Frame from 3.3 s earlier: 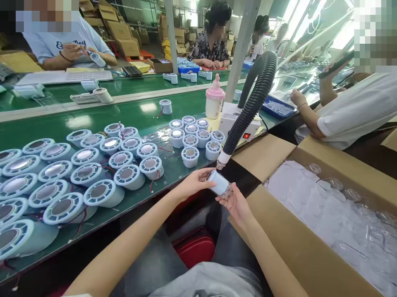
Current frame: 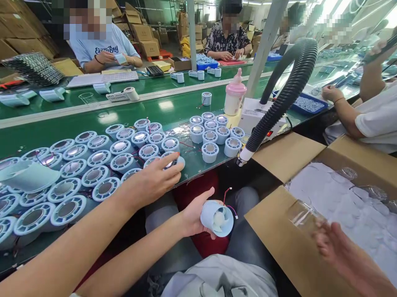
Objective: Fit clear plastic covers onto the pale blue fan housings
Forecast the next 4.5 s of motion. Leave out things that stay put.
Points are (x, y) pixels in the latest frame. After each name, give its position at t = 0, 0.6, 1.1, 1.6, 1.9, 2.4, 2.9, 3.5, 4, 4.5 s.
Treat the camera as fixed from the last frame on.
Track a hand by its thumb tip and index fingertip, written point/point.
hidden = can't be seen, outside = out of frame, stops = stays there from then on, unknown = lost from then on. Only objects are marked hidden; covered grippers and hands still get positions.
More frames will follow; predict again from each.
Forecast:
pale blue fan housing: (216, 218) (213, 237) (208, 216) (209, 221) (206, 217) (206, 226) (208, 229) (208, 233) (208, 234) (204, 230)
clear plastic cover: (304, 218) (231, 215) (226, 216) (219, 222) (215, 217) (215, 225) (216, 228) (217, 233) (218, 233) (212, 230)
left hand: (215, 188)/(224, 210) (227, 215)/(225, 229) (223, 232)/(218, 203) (219, 245)/(224, 207) (216, 236)/(217, 202) (215, 256)/(220, 204) (214, 257)/(219, 205) (211, 263)/(219, 212) (211, 264)/(219, 214) (212, 250)/(215, 206)
right hand: (328, 223)/(314, 231) (240, 228)/(221, 210) (222, 222)/(223, 226) (229, 215)/(231, 227) (227, 232)/(220, 215) (228, 236)/(222, 212) (227, 228)/(224, 211) (226, 210)/(225, 222) (224, 205)/(225, 247) (229, 237)/(217, 225)

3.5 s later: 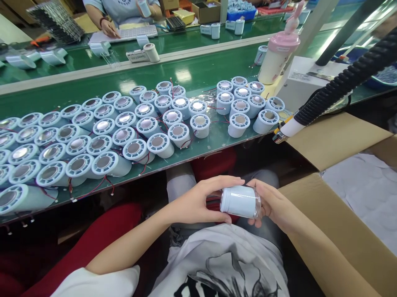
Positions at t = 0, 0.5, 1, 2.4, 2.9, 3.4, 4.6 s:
pale blue fan housing: (238, 201) (237, 202) (238, 199) hidden (211, 69) stops
clear plastic cover: (248, 203) (248, 203) (246, 200) hidden (211, 73) stops
pale blue fan housing: (200, 125) (200, 125) (200, 125) (200, 125) (200, 125) (201, 128) (236, 190)
left hand: (233, 228)/(245, 183) (232, 228)/(246, 185) (237, 217)/(240, 178) unknown
right hand: (252, 183)/(246, 194) (247, 179)/(246, 216) (250, 208)/(244, 196) outside unknown

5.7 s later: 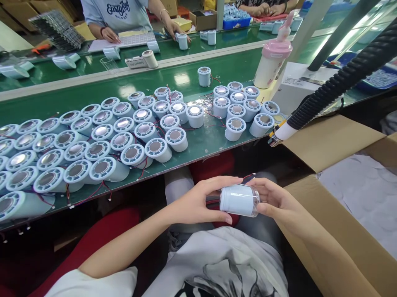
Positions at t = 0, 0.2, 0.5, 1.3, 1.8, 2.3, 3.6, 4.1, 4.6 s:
pale blue fan housing: (237, 200) (237, 202) (238, 203) (268, 154) (263, 161) (261, 187) hidden (185, 65) (185, 65)
clear plastic cover: (247, 201) (247, 204) (248, 206) (277, 159) (278, 165) (275, 190) hidden (186, 74) (186, 74)
pale blue fan housing: hidden hidden hidden (189, 125) (189, 125) (189, 125) (189, 125) (189, 125) (203, 154)
left hand: (235, 229)/(244, 181) (233, 230)/(244, 183) (222, 197)/(234, 179) (266, 154)/(266, 138) (254, 179)/(259, 152) (252, 209)/(259, 174) unknown
right hand: (254, 204)/(246, 188) (254, 197)/(246, 188) (255, 189)/(245, 195) (272, 152)/(263, 154) (268, 155)/(260, 165) (271, 176)/(248, 194) outside unknown

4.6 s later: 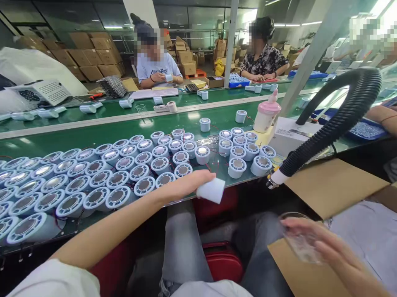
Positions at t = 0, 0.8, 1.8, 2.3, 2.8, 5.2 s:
pale blue fan housing: (211, 190) (238, 230) (246, 240) (247, 242) (247, 245) (203, 123)
clear plastic cover: (302, 239) (251, 237) (256, 243) (257, 246) (258, 250) (204, 127)
left hand: (214, 174)/(212, 184) (247, 261)/(248, 220) (246, 271)/(255, 220) (245, 275)/(255, 223) (244, 277)/(256, 226) (213, 135)/(203, 137)
right hand: (311, 239)/(290, 224) (254, 231)/(257, 245) (261, 261)/(257, 231) (264, 246)/(257, 230) (264, 229)/(253, 241) unknown

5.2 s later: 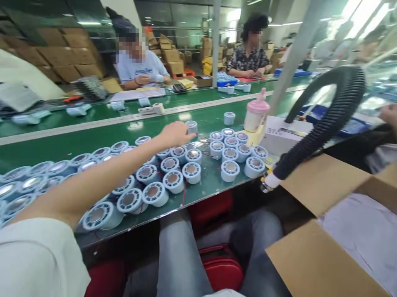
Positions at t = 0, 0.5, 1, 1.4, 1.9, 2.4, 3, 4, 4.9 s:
pale blue fan housing: (192, 128) (239, 127) stops
clear plastic cover: (192, 132) (237, 132) stops
pale blue fan housing: (192, 172) (175, 186) (202, 221) (234, 265) (238, 250) (243, 248) (248, 259) (260, 214) (252, 225)
clear plastic cover: hidden hidden (260, 246) (256, 243) (253, 256) (254, 251) (260, 262) (267, 221) (261, 229)
left hand: (203, 139)/(193, 142) (190, 183)/(202, 179) unknown

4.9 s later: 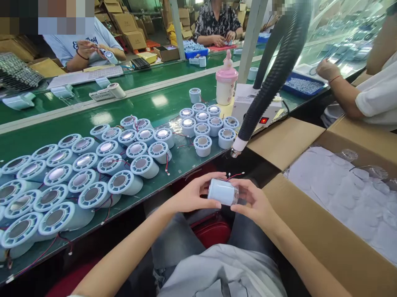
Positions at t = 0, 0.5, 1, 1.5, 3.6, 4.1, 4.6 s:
pale blue fan housing: (221, 192) (220, 223) (219, 227) (220, 227) (161, 109) stops
clear plastic cover: (230, 194) (231, 224) (230, 228) (230, 226) (162, 114) stops
pale blue fan housing: (159, 152) (159, 152) (159, 152) (159, 152) (142, 173) (170, 193) (211, 222)
clear plastic cover: hidden hidden hidden hidden hidden (247, 208) (236, 215)
left hand: (223, 208)/(228, 175) (217, 253)/(227, 201) (214, 260)/(225, 207) (216, 254)/(224, 211) (156, 165)/(168, 161) unknown
right hand: (232, 207)/(233, 186) (235, 240)/(231, 208) (234, 216)/(230, 215) (234, 200)/(224, 235) unknown

